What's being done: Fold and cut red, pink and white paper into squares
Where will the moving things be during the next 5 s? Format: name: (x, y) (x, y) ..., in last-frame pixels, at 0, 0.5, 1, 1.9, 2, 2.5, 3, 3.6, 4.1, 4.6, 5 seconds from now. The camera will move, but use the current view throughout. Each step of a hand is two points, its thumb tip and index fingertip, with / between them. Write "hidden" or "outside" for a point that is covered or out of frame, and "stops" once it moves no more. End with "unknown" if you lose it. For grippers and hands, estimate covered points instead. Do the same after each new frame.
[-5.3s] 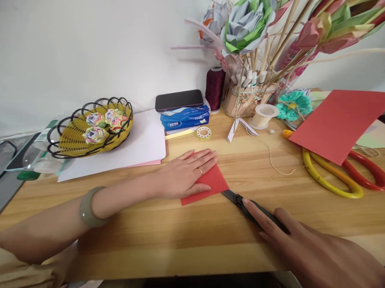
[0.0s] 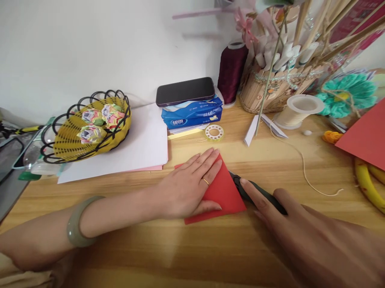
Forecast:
dark green utility knife: (257, 194) (250, 181) (249, 179) (283, 177) (285, 177) (295, 193) (297, 199) (296, 206) (274, 261) (264, 227) (266, 229)
red paper sheet: (212, 190) (212, 189) (212, 189) (211, 192) (207, 191) (200, 208) (200, 201) (206, 187) (203, 187) (202, 188) (208, 182)
left hand: (220, 208)/(220, 161) (222, 209)/(221, 160) (220, 207)/(221, 161) (214, 225)/(218, 188) (208, 224)/(212, 188) (186, 233)/(198, 216) (171, 224)/(189, 211) (174, 194)/(179, 189) (177, 186)/(182, 181) (178, 187)/(181, 183) (219, 185)/(218, 152)
right hand: (297, 229)/(248, 190) (289, 214)/(243, 178) (287, 201)/(239, 171) (297, 197)/(283, 163) (300, 200)/(286, 165) (319, 219)/(295, 179) (319, 227)/(295, 180) (315, 235)/(290, 185) (311, 276)/(270, 249) (303, 243)/(257, 210) (314, 261)/(260, 216)

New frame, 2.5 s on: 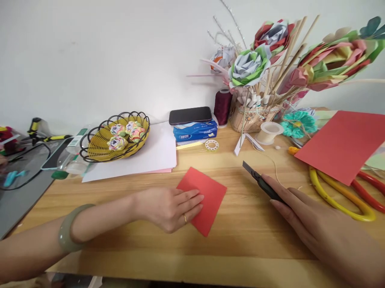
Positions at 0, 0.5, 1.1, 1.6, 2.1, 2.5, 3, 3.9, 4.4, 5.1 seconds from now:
dark green utility knife: (265, 185) (266, 188) (266, 194) (251, 227) (247, 209) (247, 209) (248, 208) (250, 202) (245, 195) (237, 185)
red paper sheet: (201, 200) (201, 194) (206, 183) (204, 183) (203, 183) (207, 183) (208, 185) hidden hidden (209, 186)
left hand: (191, 218)/(199, 208) (180, 209)/(193, 203) (182, 188)/(186, 186) (185, 182)/(188, 180) (186, 181)/(188, 181) (215, 184)/(214, 161) (215, 187)/(215, 164) unknown
right hand: (278, 200)/(264, 175) (279, 205)/(264, 176) (278, 211)/(263, 181) (276, 238)/(246, 213) (271, 217)/(241, 197) (276, 227)/(243, 200) (289, 241)/(245, 200) (290, 229)/(245, 197) unknown

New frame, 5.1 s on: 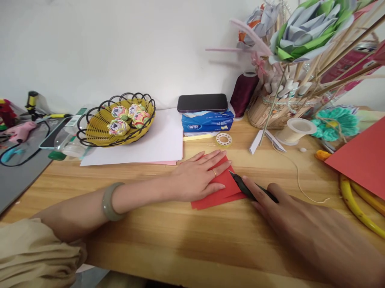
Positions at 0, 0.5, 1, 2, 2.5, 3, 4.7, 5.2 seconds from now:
dark green utility knife: (251, 188) (248, 186) (243, 179) (234, 158) (292, 178) (306, 188) hidden hidden
red paper sheet: (217, 185) (218, 183) (218, 183) (218, 182) (215, 185) (220, 188) (257, 170) (237, 156)
left hand: (226, 188)/(228, 161) (225, 186)/(212, 153) unknown
right hand: (294, 211)/(247, 178) (289, 206)/(245, 176) (285, 198)/(244, 172) (240, 171)/(234, 151) (299, 196)/(293, 159) (288, 200)/(293, 184) unknown

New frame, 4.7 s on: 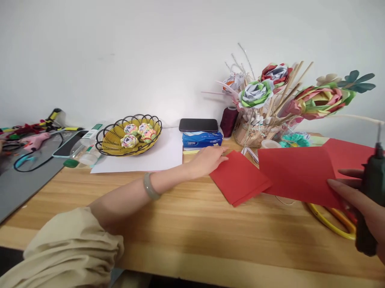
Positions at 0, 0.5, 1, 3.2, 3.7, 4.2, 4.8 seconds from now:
dark green utility knife: hidden hidden hidden hidden hidden (246, 246) (244, 235)
red paper sheet: (239, 178) (225, 167) stops
red paper sheet: hidden hidden (272, 207) (205, 205) stops
left hand: (221, 158)/(226, 153) (220, 154)/(222, 160) (240, 177)/(242, 170) (213, 212)/(223, 189) stops

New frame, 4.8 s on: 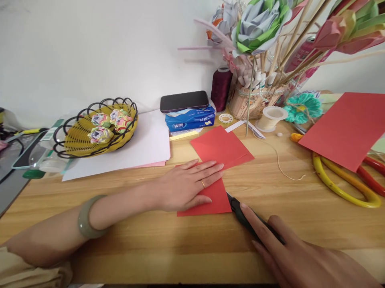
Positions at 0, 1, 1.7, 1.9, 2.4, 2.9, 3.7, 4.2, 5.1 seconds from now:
dark green utility knife: (250, 221) (229, 189) (229, 178) (230, 177) hidden hidden (349, 195) (250, 163) (250, 163)
red paper sheet: (205, 195) (205, 193) (205, 191) (205, 191) (203, 189) (192, 206) (226, 150) stops
white paper sheet: (132, 148) (132, 148) (132, 148) (132, 148) (132, 148) (132, 148) (132, 148) (131, 148) (123, 141)
left hand: (213, 202)/(222, 173) (213, 201)/(215, 164) (212, 201)/(215, 160) (211, 201)/(213, 160) (209, 200)/(202, 158) (185, 187)/(189, 177) (164, 158)/(169, 153) (136, 164)/(140, 151) (117, 148)/(124, 154)
right hand: (283, 252)/(240, 208) (269, 218)/(233, 184) (249, 197)/(229, 175) (244, 195)/(226, 172) (269, 179)/(264, 150) (286, 214)/(282, 179) (291, 194)/(291, 168) unknown

